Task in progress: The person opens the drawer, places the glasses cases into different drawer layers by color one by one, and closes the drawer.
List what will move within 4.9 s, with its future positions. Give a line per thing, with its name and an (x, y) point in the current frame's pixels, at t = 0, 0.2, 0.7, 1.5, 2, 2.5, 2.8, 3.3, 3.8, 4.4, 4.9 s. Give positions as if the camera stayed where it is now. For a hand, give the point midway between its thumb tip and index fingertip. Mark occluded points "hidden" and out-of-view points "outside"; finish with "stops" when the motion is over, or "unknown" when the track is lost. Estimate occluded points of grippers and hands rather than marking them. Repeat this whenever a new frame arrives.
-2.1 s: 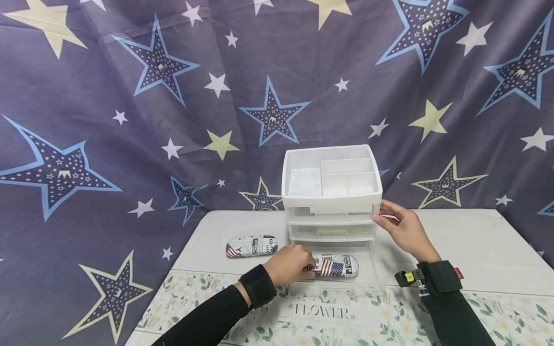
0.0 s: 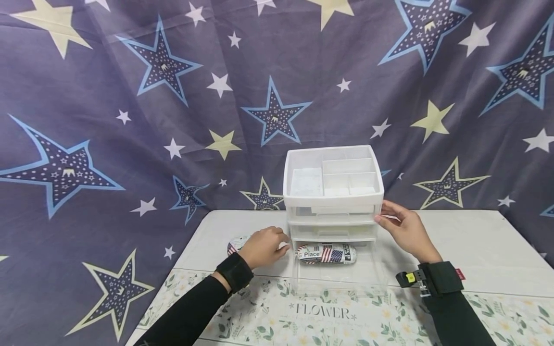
newsprint flag-pattern glasses case: (251, 246) (251, 246) (251, 246) (254, 246) (253, 244) (254, 243) (257, 245) (276, 247) (307, 248) (328, 254) (329, 262)
left hand: (279, 244) (270, 243) (259, 244) (249, 246) (247, 244) (249, 243) (252, 244) (270, 246) (299, 245) (321, 252) (325, 261)

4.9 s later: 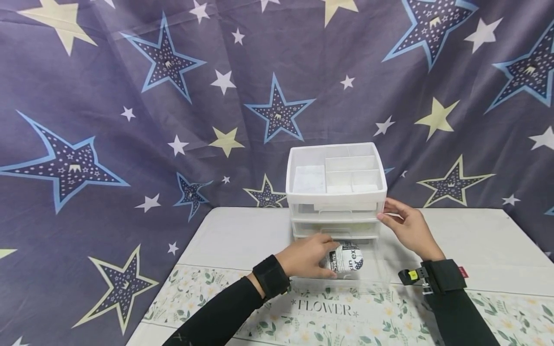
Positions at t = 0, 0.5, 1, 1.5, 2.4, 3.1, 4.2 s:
newsprint flag-pattern glasses case: (332, 259) (330, 263) (332, 267) stops
left hand: (327, 259) (330, 264) (332, 267) (332, 269) (330, 269) (334, 270) (338, 283)

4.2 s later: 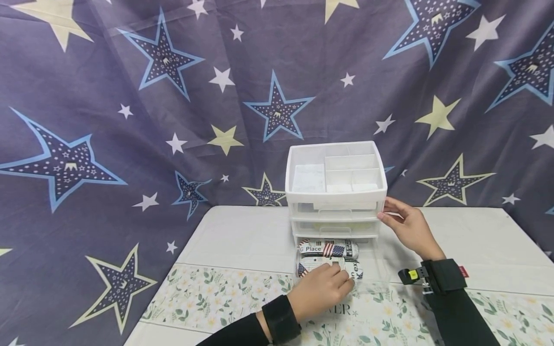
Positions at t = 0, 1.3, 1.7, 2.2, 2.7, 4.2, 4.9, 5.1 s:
newsprint flag-pattern glasses case: (330, 269) (330, 269) (328, 265) (327, 263) (326, 259) (327, 248) stops
clear plastic drawer: (338, 265) (339, 265) (338, 264) (337, 261) (336, 257) (336, 251) stops
left hand: (338, 283) (339, 281) (338, 279) (335, 274) (333, 269) (331, 255) (333, 251) (332, 250)

